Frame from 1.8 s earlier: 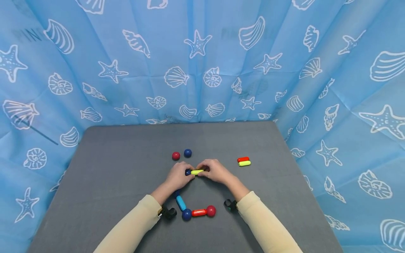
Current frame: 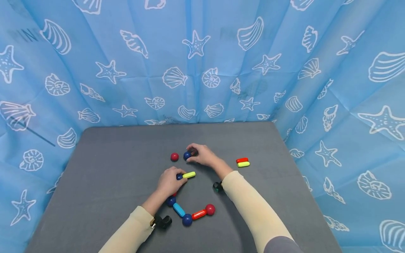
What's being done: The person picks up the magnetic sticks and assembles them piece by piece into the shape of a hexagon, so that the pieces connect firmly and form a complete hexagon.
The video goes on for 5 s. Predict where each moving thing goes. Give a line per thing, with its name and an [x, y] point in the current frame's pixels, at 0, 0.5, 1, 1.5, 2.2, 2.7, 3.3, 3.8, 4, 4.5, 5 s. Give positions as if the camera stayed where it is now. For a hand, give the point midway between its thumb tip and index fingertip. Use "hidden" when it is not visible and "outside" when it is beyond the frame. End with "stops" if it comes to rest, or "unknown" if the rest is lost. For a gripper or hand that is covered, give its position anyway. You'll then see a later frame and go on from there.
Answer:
yellow magnetic stick: [189, 175] [189, 175] [189, 175] [189, 175] [189, 175] [188, 175] [181, 176] stops
blue magnetic ball: [187, 155] [195, 158] [200, 166] [201, 170] [199, 172] [198, 170] [190, 170] stops
yellow magnetic stick: [244, 164] [244, 164] [244, 164] [244, 164] [244, 164] [244, 164] [244, 164] [243, 164] [244, 165] [245, 170] [220, 172]
right hand: [191, 155] [198, 158] [204, 167] [204, 171] [202, 173] [202, 171] [223, 168] [243, 165] [246, 166] [247, 171] [222, 174]

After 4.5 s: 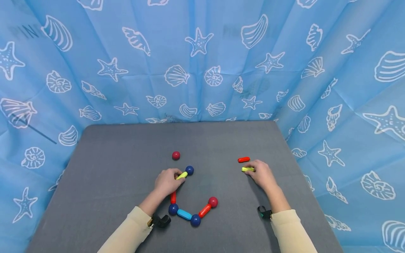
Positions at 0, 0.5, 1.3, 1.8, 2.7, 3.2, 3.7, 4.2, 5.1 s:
chain of magnetic sticks and balls: [184, 214] [184, 213] [187, 217] [186, 218] [187, 225] [187, 226] [187, 225] [186, 219] [187, 217]
blue magnetic ball: [189, 170] [189, 169] [188, 171] [186, 172] [178, 180] [177, 179] [177, 178] [180, 172] [183, 170]
yellow magnetic stick: [247, 169] [222, 171] [197, 172] [197, 174] [188, 179] [187, 179] [186, 177] [188, 172] [191, 170]
red magnetic ball: [176, 155] [176, 155] [176, 155] [176, 155] [176, 155] [183, 156] [195, 159] [207, 168] [201, 170]
left hand: [187, 177] [187, 177] [187, 179] [193, 173] [190, 179] [189, 180] [190, 179] [193, 174] [195, 172]
right hand: [249, 170] [224, 174] [199, 174] [203, 167] [182, 155] [185, 158] [198, 160] [208, 169] [212, 167]

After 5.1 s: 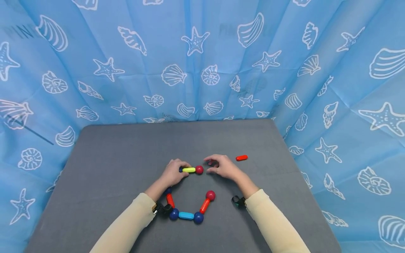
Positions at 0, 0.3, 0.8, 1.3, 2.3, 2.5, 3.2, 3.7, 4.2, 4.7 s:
chain of magnetic sticks and balls: [186, 216] [186, 214] [189, 218] [191, 219] [191, 218] [191, 219] [194, 216] [196, 211] [204, 203] [206, 203]
yellow magnetic stick: hidden [166, 186] [164, 190] [166, 190] [166, 188] [166, 188] [166, 191] [167, 191] [173, 186] [175, 188]
blue magnetic ball: [181, 169] [173, 169] hidden hidden hidden hidden hidden hidden [174, 174] [177, 177]
yellow magnetic stick: [189, 169] [181, 168] [177, 173] [179, 172] [181, 171] [182, 170] hidden hidden [183, 170] [184, 171]
red magnetic ball: [199, 169] [191, 166] [186, 169] [188, 169] [189, 168] [189, 168] [189, 171] [189, 170] [192, 166] [192, 165]
red magnetic stick: [242, 157] [241, 158] [239, 158] [207, 171] [197, 173] [197, 174] [197, 176] [197, 175] [202, 170] [201, 169]
left hand: [193, 171] [186, 170] [181, 174] [184, 174] [195, 170] [195, 170] [198, 175] [199, 174] [185, 168] [183, 187]
right hand: [210, 166] [230, 157] [241, 160] [211, 172] [201, 174] [208, 175] [213, 191] [210, 183] [214, 175] [214, 185]

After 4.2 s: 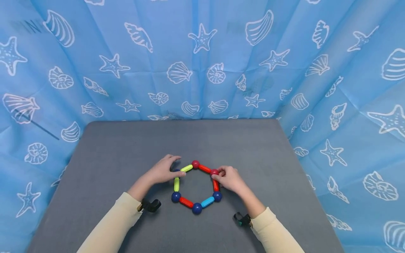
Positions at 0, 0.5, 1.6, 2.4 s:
chain of magnetic sticks and balls: [207, 202] [209, 202] [210, 186] [209, 184]
yellow magnetic stick: [177, 184] [178, 186] [182, 171] [182, 169]
blue magnetic ball: [177, 172] [180, 175] [183, 161] [183, 159]
yellow magnetic stick: [187, 169] [187, 169] [190, 156] [190, 154]
red magnetic ball: [196, 164] [196, 164] [198, 151] [198, 150]
red magnetic stick: [205, 169] [205, 168] [207, 156] [207, 154]
left hand: [188, 167] [186, 186] [190, 171] [190, 169]
right hand: [217, 174] [217, 184] [217, 169] [216, 168]

